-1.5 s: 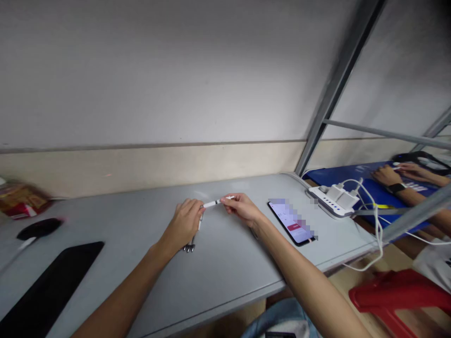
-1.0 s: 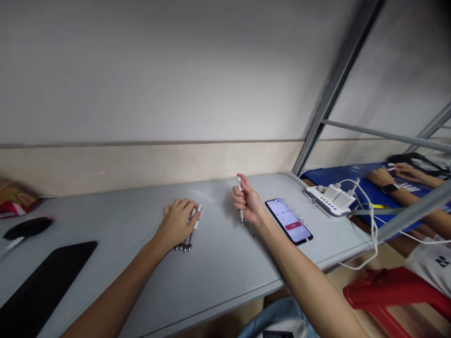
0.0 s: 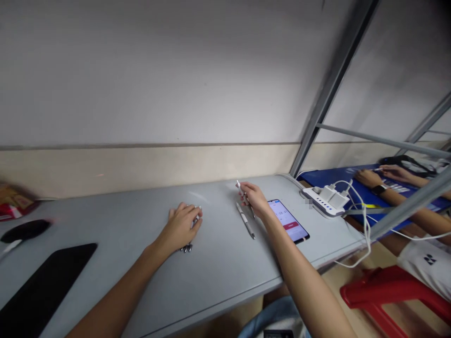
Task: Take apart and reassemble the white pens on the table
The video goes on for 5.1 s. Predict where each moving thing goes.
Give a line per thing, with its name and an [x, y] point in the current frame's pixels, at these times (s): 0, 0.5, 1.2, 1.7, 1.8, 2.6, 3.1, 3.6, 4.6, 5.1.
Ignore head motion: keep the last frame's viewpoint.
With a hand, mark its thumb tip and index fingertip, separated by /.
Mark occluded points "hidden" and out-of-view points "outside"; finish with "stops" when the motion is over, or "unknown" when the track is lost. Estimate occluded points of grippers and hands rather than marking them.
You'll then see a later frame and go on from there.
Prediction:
white pen with grey grip: [245, 199] [249, 218] [248, 219] hidden hidden hidden hidden hidden [250, 230] [250, 230]
white pen with grey grip: [196, 225] [200, 232] [201, 232] [209, 218] [210, 217] [204, 209] [207, 204] [209, 205] stops
left hand: [200, 219]/[201, 221] [206, 227]/[208, 226] [207, 227]/[211, 226] [210, 219]/[216, 216] [207, 216]/[212, 212] [191, 212]/[195, 219] [198, 210]/[199, 214] [201, 213]/[204, 213] [197, 212]/[204, 210] [198, 212]/[203, 211]
right hand: [239, 186]/[236, 188] [242, 206]/[242, 204] [243, 203]/[244, 204] [217, 213]/[213, 209] [219, 210]/[215, 212] [217, 206]/[218, 212] [218, 207]/[215, 203] [220, 208]/[215, 208] [230, 202]/[225, 201] [227, 203]/[223, 201]

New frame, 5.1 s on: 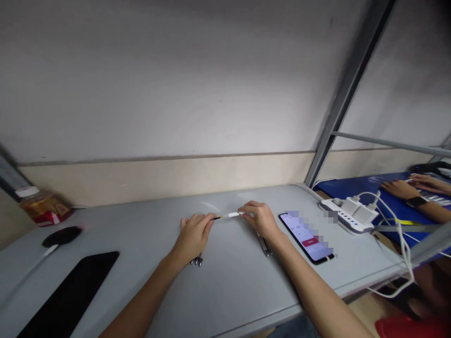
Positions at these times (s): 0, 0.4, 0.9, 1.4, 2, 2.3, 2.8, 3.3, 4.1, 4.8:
white pen with grey grip: [228, 215] [223, 222] [225, 216] [225, 218] [225, 222] [223, 222] [238, 215] [258, 212] [257, 212] [256, 231]
left hand: [212, 223]/[217, 221] [216, 225]/[218, 231] [213, 219]/[215, 224] [213, 220]/[213, 223] [215, 225]/[218, 226] [211, 227]/[213, 234] [222, 230]/[225, 224] [206, 226]/[207, 224] [211, 228]/[211, 227] [214, 233]/[217, 229]
right hand: [242, 214]/[237, 212] [233, 223]/[227, 221] [236, 216]/[232, 218] [236, 216]/[234, 219] [234, 218]/[231, 222] [232, 222]/[229, 223] [246, 203]/[240, 204] [257, 196]/[255, 189] [256, 195]/[253, 188] [248, 215]/[248, 212]

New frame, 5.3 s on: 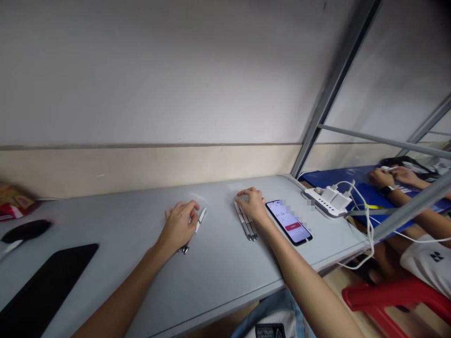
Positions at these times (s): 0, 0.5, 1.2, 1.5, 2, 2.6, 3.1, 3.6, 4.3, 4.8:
white pen with grey grip: [197, 228] [196, 229] [196, 229] [196, 230] [196, 229] [211, 219] [213, 207] stops
left hand: [194, 216]/[199, 212] [202, 216]/[202, 213] [204, 216]/[204, 215] [206, 217]/[204, 213] [203, 210]/[200, 207] [210, 220]/[207, 223] [204, 212]/[205, 214] [196, 214]/[200, 221] [203, 212]/[202, 218] [205, 214]/[206, 216]
right hand: [237, 199]/[237, 197] [237, 200]/[236, 197] [235, 201]/[234, 198] [235, 201]/[234, 199] [235, 201]/[233, 199] [220, 216]/[216, 203] [226, 201]/[227, 213] [224, 204]/[227, 216] [225, 207]/[223, 209] [223, 209]/[219, 209]

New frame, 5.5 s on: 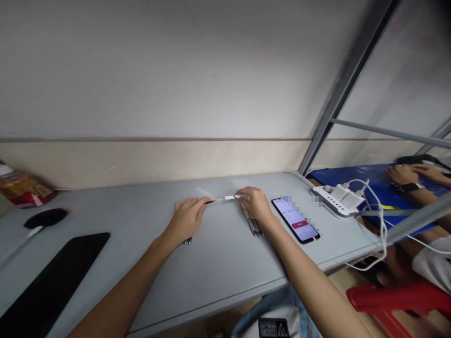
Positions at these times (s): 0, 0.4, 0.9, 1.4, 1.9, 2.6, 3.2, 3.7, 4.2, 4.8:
white pen with grey grip: [223, 199] [219, 205] [218, 203] [217, 204] [216, 204] [216, 204] [218, 201] [253, 199] stops
left hand: [205, 206]/[211, 204] [210, 209]/[212, 212] [209, 207]/[211, 209] [210, 208]/[212, 210] [209, 208]/[211, 210] [208, 208]/[211, 211] [208, 207]/[211, 209] [197, 207]/[201, 205] stops
right hand: [243, 199]/[236, 196] [230, 205]/[224, 201] [228, 205]/[226, 199] [232, 198]/[233, 209] [228, 209]/[227, 200] [228, 208]/[226, 201] [232, 198]/[233, 207] [253, 181]/[253, 178] stops

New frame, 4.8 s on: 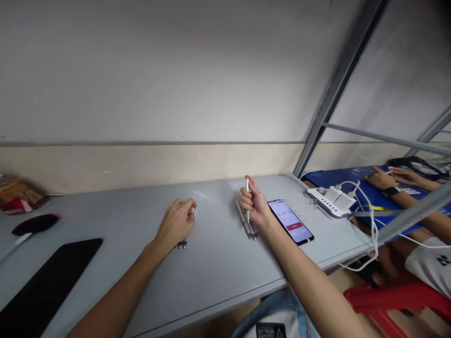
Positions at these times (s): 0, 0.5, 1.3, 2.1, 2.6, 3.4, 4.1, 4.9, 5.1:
white pen with grey grip: [248, 201] [248, 200] [248, 201] [249, 201] [250, 201] [232, 216] [238, 222] [240, 228] [240, 228]
white pen with grey grip: hidden hidden hidden [190, 223] [190, 223] [190, 223] [193, 224] [199, 219] [210, 214]
left hand: [191, 212]/[196, 210] [191, 214]/[197, 211] [192, 213]/[197, 210] [194, 216]/[193, 213] [195, 216]/[190, 215] [195, 216]/[193, 214] [197, 218]/[199, 215] [201, 217]/[203, 214] [209, 215]/[212, 213]
right hand: [249, 183]/[248, 180] [248, 183]/[247, 178] [248, 183]/[247, 179] [249, 182]/[248, 179] [250, 182]/[250, 180] [229, 200]/[228, 198] [230, 208]/[232, 204] [239, 191]/[238, 190] [226, 202]/[223, 192]

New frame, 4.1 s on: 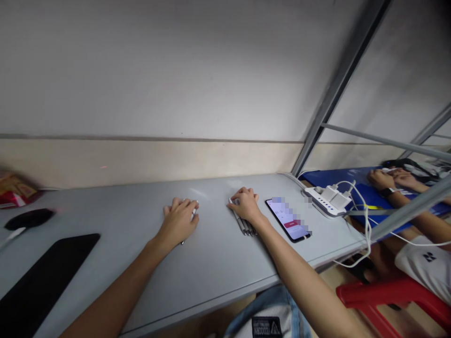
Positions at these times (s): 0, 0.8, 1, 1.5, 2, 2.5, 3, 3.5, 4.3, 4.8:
white pen with grey grip: [191, 220] [197, 216] [209, 210] [212, 203] [207, 205] [208, 202] [209, 202] [211, 205] [217, 197] [212, 203]
left hand: [196, 214]/[198, 211] [200, 213]/[202, 211] [208, 211]/[211, 210] [204, 207]/[207, 207] [194, 208]/[198, 215] [200, 205]/[200, 211] [202, 206]/[203, 206] [201, 207]/[200, 213] [198, 205]/[205, 203] [202, 208]/[205, 208]
right hand: [228, 205]/[231, 201] [237, 189]/[237, 187] [225, 199]/[222, 189] [224, 198]/[224, 206] [221, 203]/[221, 209] [224, 201]/[221, 196] [224, 202]/[222, 202] [224, 201]/[220, 197] [236, 197]/[229, 194] [228, 203]/[219, 199]

